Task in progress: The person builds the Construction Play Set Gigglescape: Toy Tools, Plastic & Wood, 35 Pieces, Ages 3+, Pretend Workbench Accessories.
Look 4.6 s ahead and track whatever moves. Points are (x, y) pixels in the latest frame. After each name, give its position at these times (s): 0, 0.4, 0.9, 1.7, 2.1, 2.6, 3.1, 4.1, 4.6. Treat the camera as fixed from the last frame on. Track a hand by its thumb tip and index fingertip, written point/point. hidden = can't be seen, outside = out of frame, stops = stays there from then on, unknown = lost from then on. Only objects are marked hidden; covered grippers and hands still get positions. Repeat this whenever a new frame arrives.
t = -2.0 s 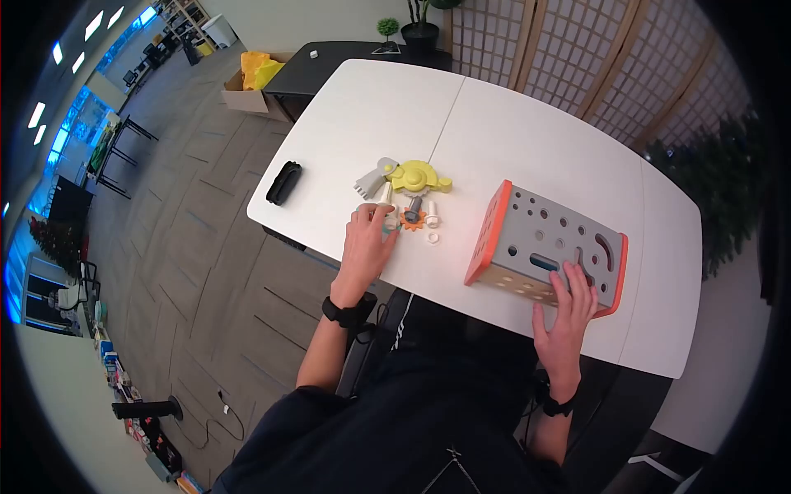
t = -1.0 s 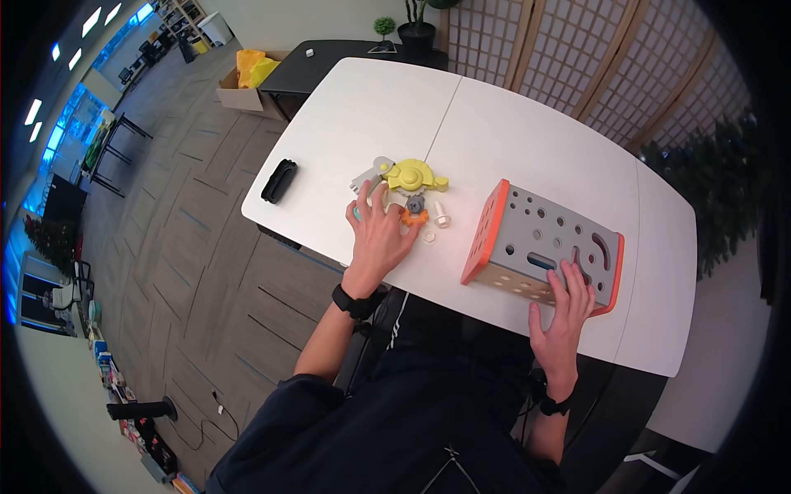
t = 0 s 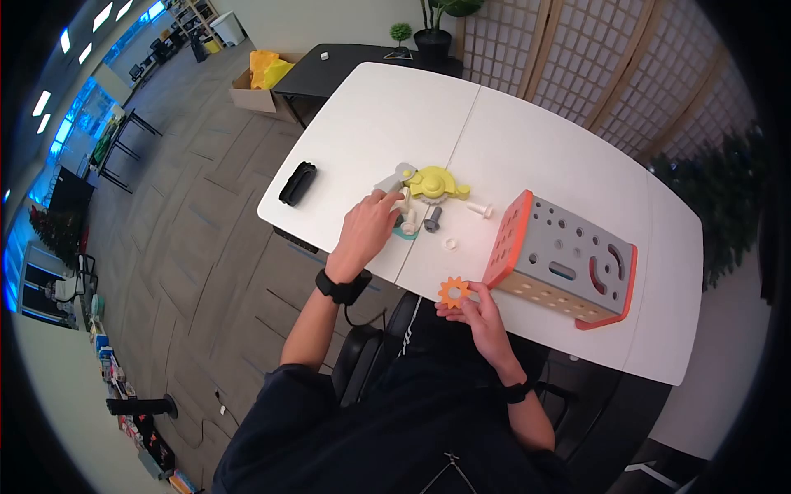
orange toy gear: (455, 293) (457, 301) (460, 303) (463, 304) (465, 303) (509, 321) (531, 321) (536, 317) (541, 305)
white toy bolt: (405, 200) hidden hidden hidden (427, 217) (504, 335) (537, 312) (540, 306) (541, 300)
left hand: (396, 214)/(397, 200) (409, 207)/(402, 199) (412, 202)/(410, 195) (412, 206)/(406, 198) (428, 226)/(415, 223) (497, 345)/(493, 333) (520, 330)/(534, 302) (534, 325)/(557, 270) (538, 313)/(556, 270)
right hand: (463, 296)/(455, 286) (466, 304)/(456, 294) (469, 307)/(460, 295) (472, 307)/(462, 297) (474, 307)/(466, 295) (515, 333)/(515, 312) (530, 333)/(535, 314) (536, 327)/(542, 310) (540, 317)/(546, 300)

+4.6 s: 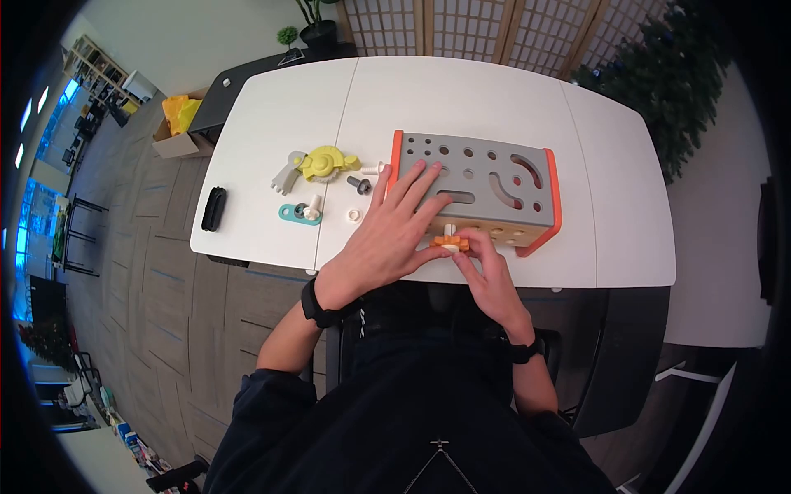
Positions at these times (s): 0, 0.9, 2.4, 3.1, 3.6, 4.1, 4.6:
orange toy gear: (451, 242) (446, 229) (436, 213) stops
white toy bolt: (450, 237) (447, 235) (435, 221) stops
white toy bolt: (372, 169) (372, 169) (362, 179) (330, 186) (336, 191) (342, 197) (348, 203)
gray toy bolt: (360, 184) (360, 184) (360, 184) (360, 184) (382, 202) (410, 225) (445, 255)
left hand: (446, 251)/(447, 199) (441, 236)/(446, 195) (363, 192)/(354, 183) (335, 192)/(325, 190) (364, 198)/(363, 184) (361, 196)/(362, 185) (440, 276)/(437, 258)
right hand: (454, 255)/(457, 235) (452, 241)/(453, 220) (495, 260)/(491, 251) (453, 281)/(448, 271) (446, 283)/(440, 271) (442, 281)/(437, 270) (460, 281)/(462, 256)

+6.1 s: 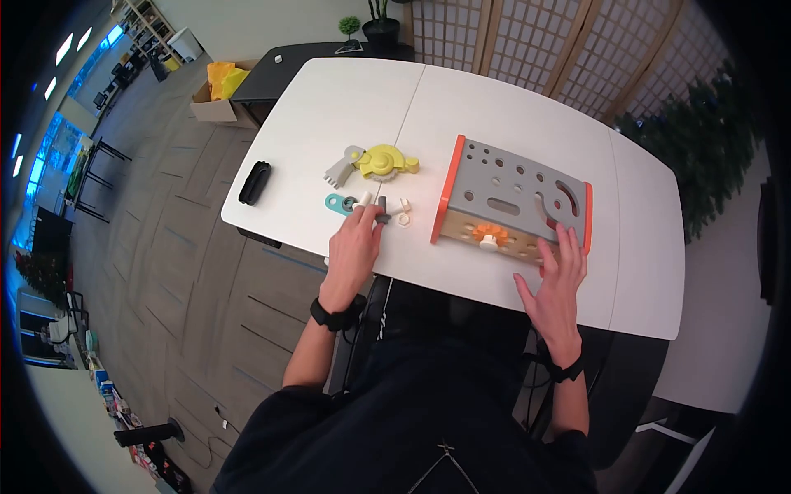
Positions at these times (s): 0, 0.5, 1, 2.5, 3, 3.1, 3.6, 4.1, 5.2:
wooden toy toolbox with orange ends: (513, 201) (515, 201) (529, 197) (495, 231) stops
orange toy gear: (491, 235) (491, 235) (576, 201) hidden hidden hidden hidden hidden hidden
white toy bolt: (488, 242) (488, 242) (587, 204) (518, 230) stops
gray toy nut: (349, 203) (349, 203) (349, 203) (351, 200) (350, 197) (363, 202) (406, 219) (390, 208) (385, 208)
left hand: (379, 226)/(378, 213) (379, 218)/(382, 192) (430, 245)/(427, 205) (344, 207)/(345, 191) (349, 207)/(341, 197) (361, 213)/(354, 202) (399, 226)/(398, 209) (384, 217)/(384, 201) (384, 221)/(378, 203)
right hand: (521, 274)/(540, 241) (526, 253)/(527, 232) (543, 257)/(591, 217) (522, 275)/(514, 266) (522, 274)/(522, 257) (521, 275)/(522, 257) (562, 277)/(557, 261) (554, 278)/(546, 266) (557, 280)/(552, 268)

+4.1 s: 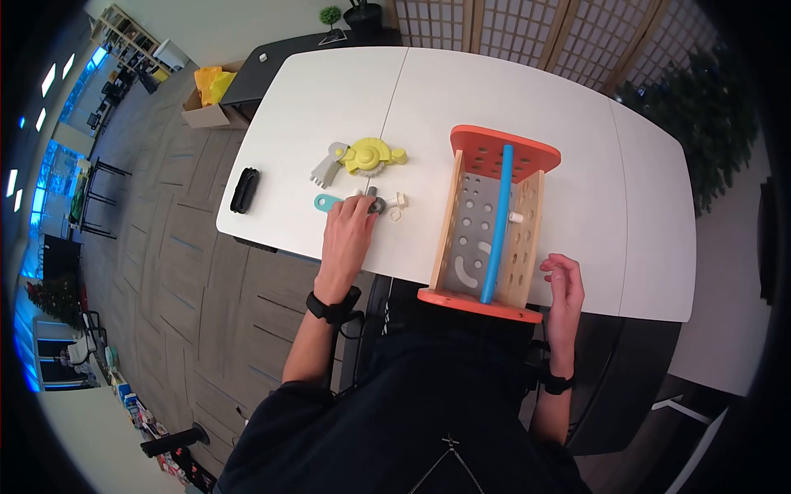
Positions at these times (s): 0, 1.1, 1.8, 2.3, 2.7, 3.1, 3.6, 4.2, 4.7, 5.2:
gray toy bolt: (372, 194) (373, 216) (487, 287) (554, 257) (550, 270) (538, 266) (534, 263) (533, 262) stops
gray toy nut: (378, 205) (371, 207) (480, 288) (480, 236) (504, 248) (525, 259) (525, 256) stops
left hand: (373, 215)/(371, 199) (371, 221)/(364, 202) (470, 303)/(469, 272) (469, 250)/(469, 224) (476, 244)/(485, 231) (504, 264)/(513, 250) (509, 265)/(513, 248) (510, 265)/(509, 247) stops
right hand: (556, 270)/(548, 258) (559, 274)/(554, 261) (462, 308)/(487, 284) (547, 277)/(558, 257) (552, 276)/(550, 264) (539, 272)/(538, 254) (531, 270)/(535, 258) (536, 269)/(534, 256) (531, 256)/(529, 266) (530, 264)/(526, 262)

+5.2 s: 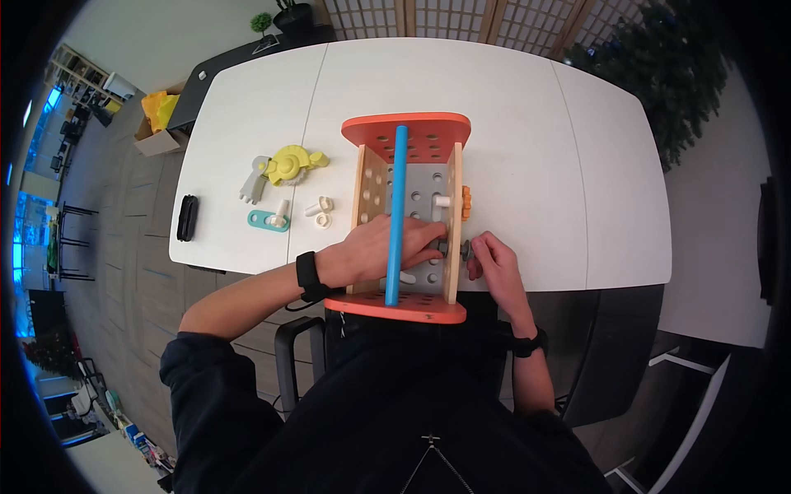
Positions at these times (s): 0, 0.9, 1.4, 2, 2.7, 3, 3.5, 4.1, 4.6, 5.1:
right hand: (470, 249)/(467, 248) (477, 230)/(460, 239) (475, 235)/(455, 245) (479, 245)/(474, 243) (473, 242)/(468, 248) (485, 236)/(475, 245) (474, 244)/(473, 241) (472, 248)/(470, 244) (475, 246)/(466, 253) (466, 254)/(462, 255)

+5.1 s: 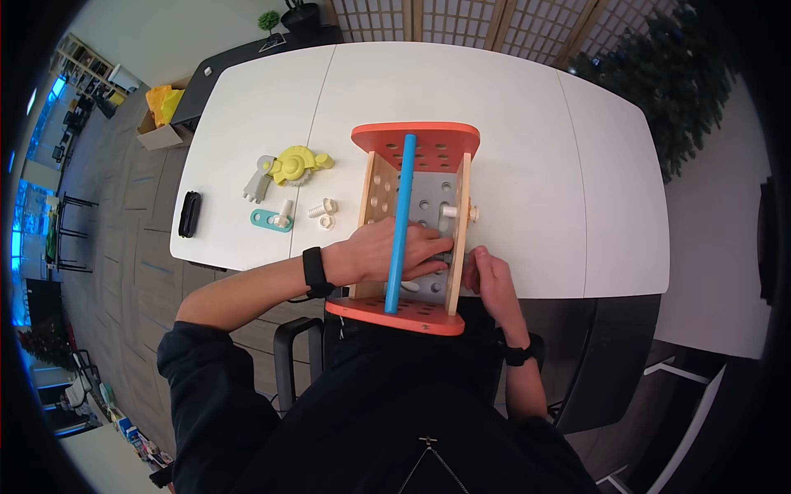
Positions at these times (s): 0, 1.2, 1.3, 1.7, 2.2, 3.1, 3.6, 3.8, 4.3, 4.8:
wooden toy toolbox with orange ends: (407, 228) (411, 230) (410, 230) (411, 229) (426, 211) (428, 186) (414, 182) (411, 183) (407, 192) (407, 192)
orange toy gear: (471, 212) hidden hidden hidden hidden (393, 234) (378, 236) (375, 237) (357, 254) (357, 254)
white toy bolt: (451, 212) (451, 212) (451, 212) (451, 212) (472, 192) (400, 241) (390, 240) (388, 241) (385, 243) hidden
white toy bolt: (324, 207) (324, 207) (324, 207) (324, 207) (324, 207) (324, 207) (324, 209) (323, 205) (301, 183) (494, 192)
gray toy bolt: hidden hidden hidden hidden (462, 238) (465, 234) (455, 236) (450, 237) (439, 240) hidden
gray toy nut: (447, 258) (448, 260) (448, 260) (448, 259) (473, 239) hidden hidden hidden hidden hidden
left hand: (442, 266)/(439, 247) (442, 269)/(437, 251) (443, 268)/(436, 252) (443, 271)/(437, 250) (411, 234)/(422, 211) (317, 237)/(310, 215) (319, 224)/(312, 207) (316, 215)/(311, 205) (302, 194)/(293, 191) (483, 213)/(472, 193)
right hand: (468, 260)/(463, 261) (467, 255)/(462, 262) (467, 254)/(462, 263) (470, 260)/(461, 250) (471, 265)/(484, 219) (477, 237)/(445, 228) (465, 236)/(431, 228) (459, 247)/(430, 228) (453, 254)/(447, 227) (518, 205)/(501, 185)

